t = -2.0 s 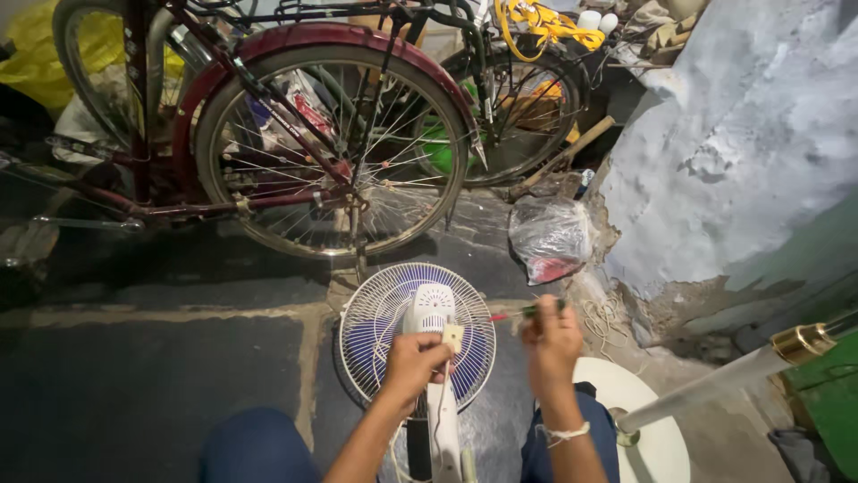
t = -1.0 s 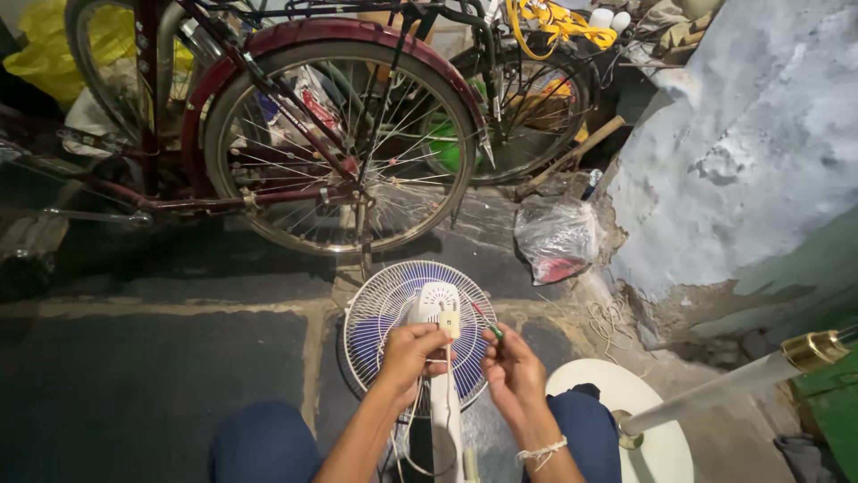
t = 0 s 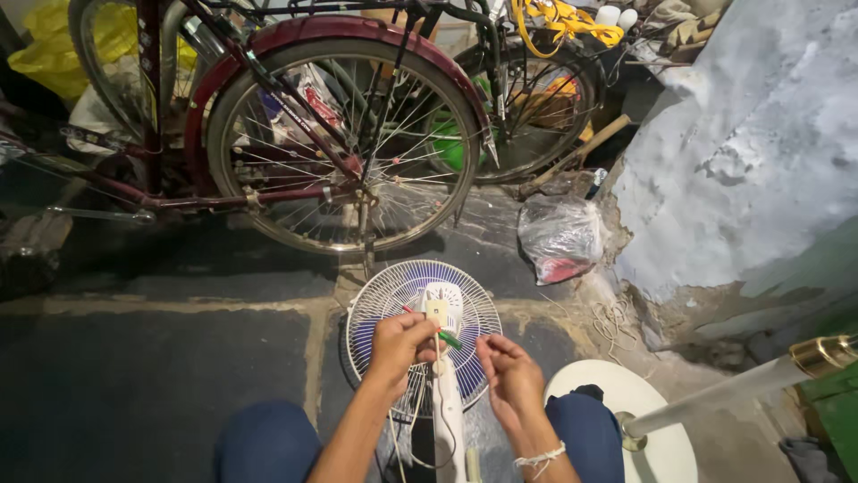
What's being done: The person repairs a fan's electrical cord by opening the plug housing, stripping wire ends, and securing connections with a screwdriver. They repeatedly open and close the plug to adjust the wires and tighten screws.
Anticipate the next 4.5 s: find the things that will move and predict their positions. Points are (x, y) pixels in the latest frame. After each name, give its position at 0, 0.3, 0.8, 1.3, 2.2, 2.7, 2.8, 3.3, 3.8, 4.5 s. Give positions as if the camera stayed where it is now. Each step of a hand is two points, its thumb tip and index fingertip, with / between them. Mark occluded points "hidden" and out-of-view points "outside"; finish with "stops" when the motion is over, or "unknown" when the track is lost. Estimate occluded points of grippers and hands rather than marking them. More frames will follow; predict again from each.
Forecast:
cream electrical plug with white cord: (437, 313) (437, 314) (443, 317) (458, 326) (467, 340) stops
green-handled screwdriver with red collar: (440, 333) (441, 334) (445, 335) (458, 346) (462, 359) stops
left hand: (434, 323)/(438, 328) (434, 324)/(438, 329) (440, 327)/(444, 332) (454, 337)/(461, 340) (463, 350)/(467, 352) stops
right hand: (496, 350)/(492, 337) (509, 334)/(498, 336) (502, 337)/(495, 329) (484, 336)/(481, 329) (478, 338)/(479, 321) (478, 340)/(479, 320) (477, 340)/(478, 320) (476, 343)/(476, 318) (481, 340)/(477, 324) (474, 343)/(475, 327)

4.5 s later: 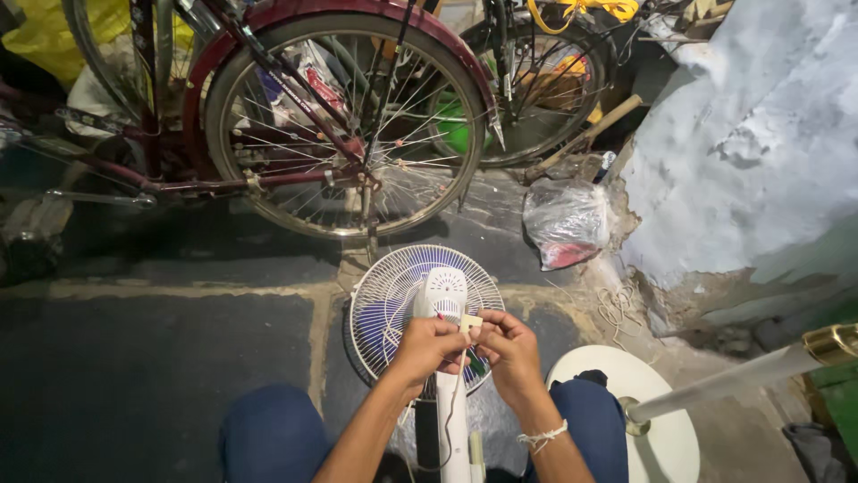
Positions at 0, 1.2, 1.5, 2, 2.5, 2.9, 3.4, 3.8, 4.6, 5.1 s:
cream electrical plug with white cord: (471, 325) (472, 322) (471, 321) (467, 321) (461, 320) (460, 316) (450, 312) (451, 311) (510, 365) (375, 427)
green-handled screwdriver with red collar: (464, 343) (466, 342) (465, 341) (463, 340) (457, 332) (459, 323) (461, 312) (470, 305) (491, 429) (435, 441)
left hand: (469, 336)/(469, 345) (467, 331)/(473, 344) (469, 331)/(473, 344) (464, 327)/(466, 346) (458, 324)/(465, 336) (455, 319)/(466, 315) (442, 311)/(462, 300) (441, 311)/(461, 301) (489, 380)/(491, 344) (361, 426)/(368, 410)
right hand: (479, 331)/(481, 314) (482, 327)/(486, 310) (481, 328)/(485, 310) (476, 331)/(481, 312) (468, 338)/(473, 315) (468, 335)/(476, 313) (467, 331)/(477, 304) (487, 320)/(498, 299) (489, 354)/(472, 359) (393, 368)/(384, 367)

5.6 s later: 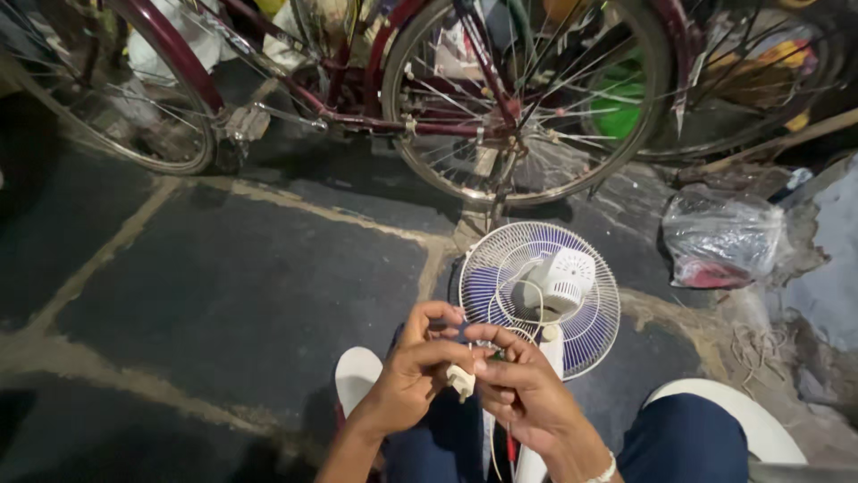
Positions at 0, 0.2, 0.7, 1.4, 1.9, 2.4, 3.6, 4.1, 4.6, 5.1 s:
cream electrical plug with white cord: (460, 381) (453, 380) (441, 383) (453, 370) (453, 379) (447, 384) (467, 362) (522, 330) (516, 335) (516, 335)
green-handled screwdriver with red collar: (509, 427) (504, 426) (492, 434) (499, 422) (497, 438) (492, 446) (554, 372) (585, 390) (566, 385) (559, 380)
left hand: (453, 371)/(473, 361) (454, 379)/(463, 367) (445, 377)/(437, 364) (449, 391)/(460, 375) (444, 387)/(456, 391) (434, 388)/(443, 391) (454, 365)/(467, 368) (509, 333)/(519, 337) (503, 337)/(513, 347) (506, 339)/(514, 348)
right hand: (482, 366)/(472, 336) (473, 367)/(472, 342) (456, 373)/(464, 365) (466, 365)/(477, 357) (469, 378)/(478, 373) (461, 385)/(469, 382) (592, 399)/(599, 379) (607, 429)/(620, 415) (583, 418)/(594, 407) (572, 411)/(586, 401)

